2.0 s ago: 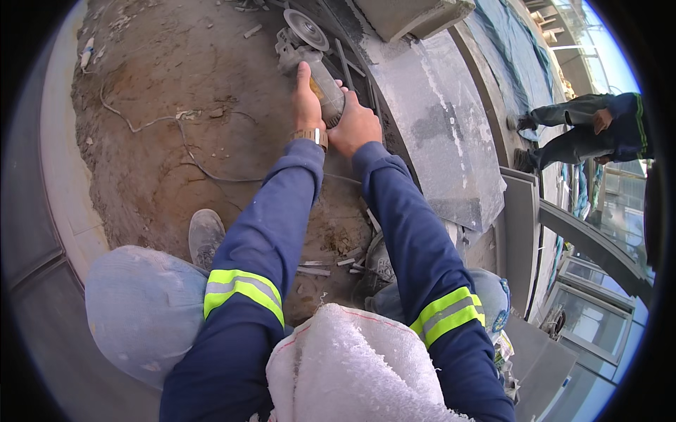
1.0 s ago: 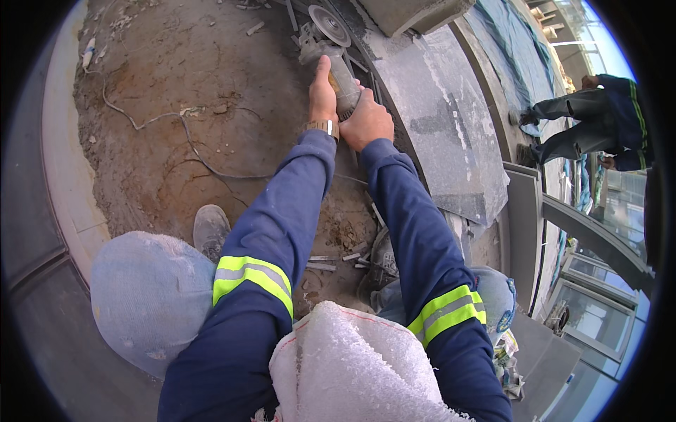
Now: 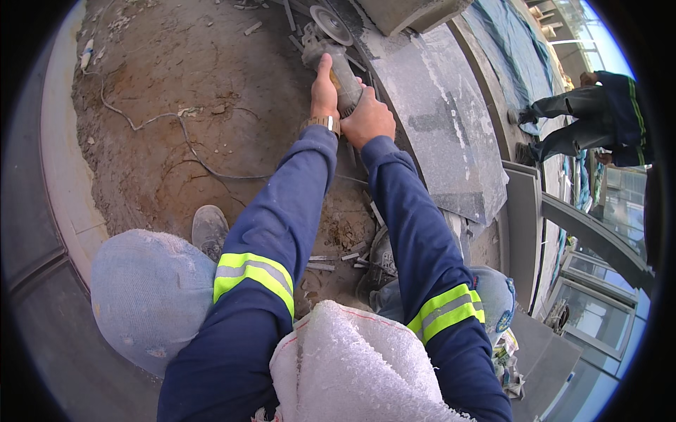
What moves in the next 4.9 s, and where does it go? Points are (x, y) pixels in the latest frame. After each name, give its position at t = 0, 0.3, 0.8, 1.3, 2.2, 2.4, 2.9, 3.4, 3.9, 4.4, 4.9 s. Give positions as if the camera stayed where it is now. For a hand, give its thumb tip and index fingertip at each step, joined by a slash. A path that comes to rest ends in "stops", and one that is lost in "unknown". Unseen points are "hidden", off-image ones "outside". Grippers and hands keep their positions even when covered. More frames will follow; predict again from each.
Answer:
dusty grey angle grinder: (336, 60) (335, 56) (330, 45) (328, 42) (332, 48) (332, 51) (333, 56) (335, 57) (333, 48) (330, 43) (333, 43)
left hand: (322, 53)/(348, 68) (321, 50)/(346, 64) (319, 39)/(341, 51) (318, 36)/(336, 46) (320, 41)/(336, 51) (318, 43)/(338, 54) (320, 48)/(338, 59) (323, 49)/(340, 60) (322, 40)/(341, 52) (318, 34)/(338, 46) (318, 35)/(334, 45)
right hand: (338, 116)/(365, 93) (337, 114)/(366, 91) (339, 99)/(360, 75) (329, 92)/(357, 66) (336, 99)/(358, 70) (336, 103)/(360, 73) (334, 108)/(360, 86) (336, 110)/(362, 87) (333, 98)/(359, 75) (329, 90)/(357, 67) (329, 94)/(359, 69)

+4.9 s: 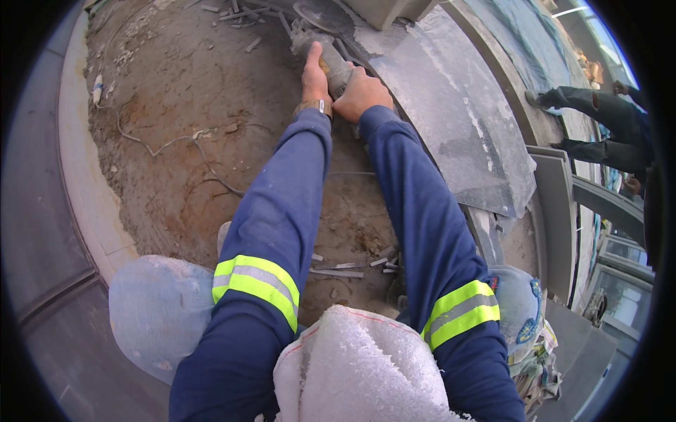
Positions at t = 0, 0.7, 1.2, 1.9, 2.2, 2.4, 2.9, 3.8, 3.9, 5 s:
dusty grey angle grinder: (326, 49) (330, 58) (333, 62) (336, 68) (336, 67) (337, 67) (335, 65) (332, 64) (332, 64) (330, 57)
left hand: (311, 43)/(330, 50) (314, 51)/(338, 60) (318, 54)/(342, 64) (323, 60)/(346, 69) (323, 60)/(346, 70) (323, 59)/(345, 69) (321, 57)/(344, 66) (317, 56)/(339, 64) (317, 55)/(339, 63) (317, 48)/(337, 56)
right hand: (331, 101)/(358, 71) (336, 112)/(362, 81) (340, 116)/(365, 84) (346, 121)/(371, 96) (345, 125)/(370, 98) (345, 124)/(371, 96) (344, 122)/(369, 93) (339, 118)/(365, 88) (338, 118)/(365, 88) (337, 108)/(363, 81)

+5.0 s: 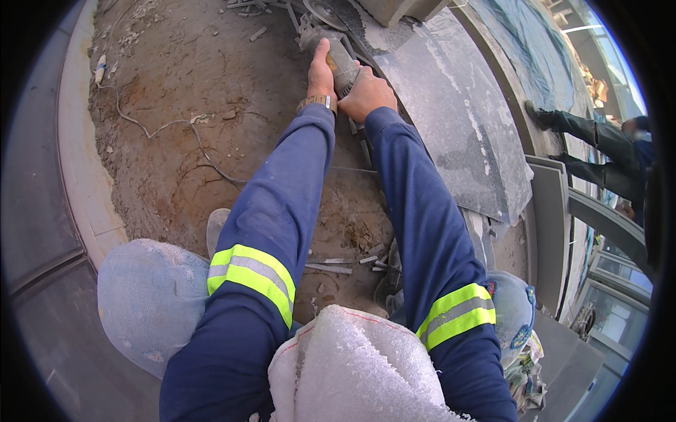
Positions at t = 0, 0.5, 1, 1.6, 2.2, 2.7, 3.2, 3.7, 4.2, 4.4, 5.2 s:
dusty grey angle grinder: (334, 47) (333, 43) (329, 43) (338, 55) (341, 61) (339, 55) (335, 47) (334, 44) (337, 51) (338, 53) (341, 60)
left hand: (322, 38)/(342, 48) (320, 34)/(337, 40) (319, 35)/(338, 43) (322, 46)/(347, 57) (325, 51)/(351, 63) (323, 46)/(347, 57) (322, 39)/(342, 47) (321, 35)/(342, 44) (323, 42)/(345, 52) (324, 44)/(347, 56) (326, 49)/(349, 62)
right hand: (337, 98)/(365, 74) (337, 91)/(364, 69) (336, 93)/(363, 72) (346, 110)/(370, 86) (350, 117)/(374, 91) (343, 110)/(372, 88) (339, 98)/(368, 77) (340, 93)/(366, 74) (342, 105)/(369, 80) (344, 109)/(370, 84) (346, 116)/(373, 88)

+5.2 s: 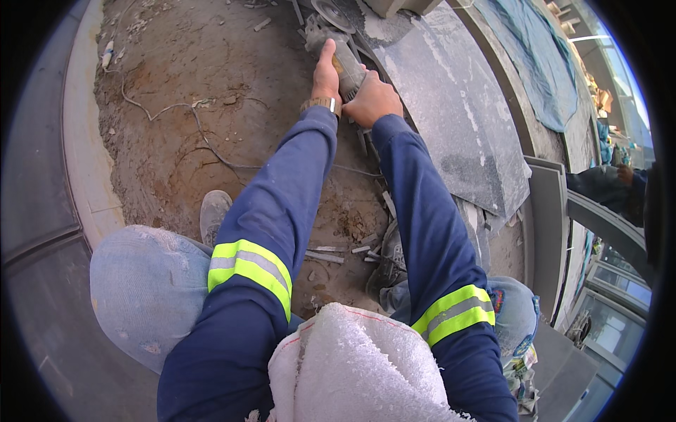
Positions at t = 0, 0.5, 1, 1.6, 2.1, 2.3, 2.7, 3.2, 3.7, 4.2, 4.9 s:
left hand: (326, 38)/(349, 51) (325, 44)/(347, 58) (327, 44)/(346, 56) (325, 32)/(348, 45) (325, 32)/(344, 40) (324, 32)/(341, 37) (326, 32)/(341, 38) (329, 41)/(347, 49) (332, 48)/(350, 53) (333, 50)/(354, 59) (336, 54)/(355, 62)
right hand: (343, 102)/(371, 76) (344, 106)/(367, 80) (342, 105)/(369, 82) (340, 94)/(369, 70) (339, 88)/(367, 59) (337, 87)/(366, 57) (339, 87)/(368, 64) (344, 100)/(373, 70) (350, 106)/(377, 78) (351, 109)/(377, 80) (352, 114)/(379, 83)

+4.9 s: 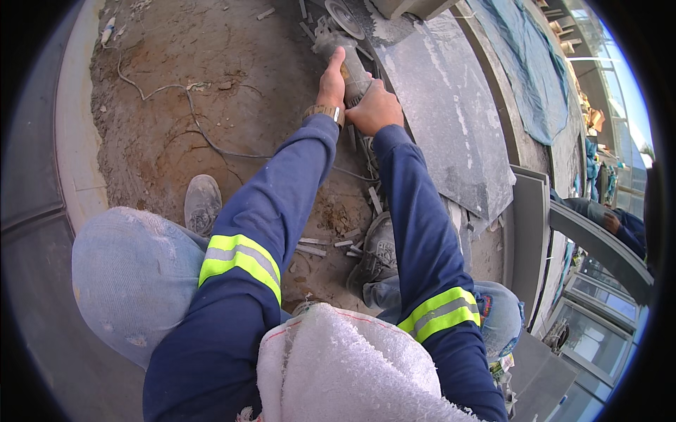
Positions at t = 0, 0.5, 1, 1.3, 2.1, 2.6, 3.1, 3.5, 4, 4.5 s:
dusty grey angle grinder: (348, 54) (349, 56) (345, 51) (345, 47) (341, 38) (341, 35) (339, 44) (338, 40) (338, 35) (340, 44)
left hand: (336, 48)/(353, 59) (338, 50)/(356, 60) (334, 45)/(352, 56) (334, 41)/(352, 51) (331, 28)/(348, 40) (325, 25)/(346, 36) (324, 31)/(349, 47) (324, 29)/(349, 44) (324, 25)/(348, 39) (325, 33)/(350, 48)
right hand: (346, 108)/(375, 80) (347, 110)/(377, 84) (343, 105)/(373, 80) (340, 101)/(371, 75) (334, 86)/(366, 61) (335, 85)/(366, 58) (335, 94)/(367, 75) (338, 89)/(366, 71) (334, 84)/(366, 69) (335, 97)/(368, 76)

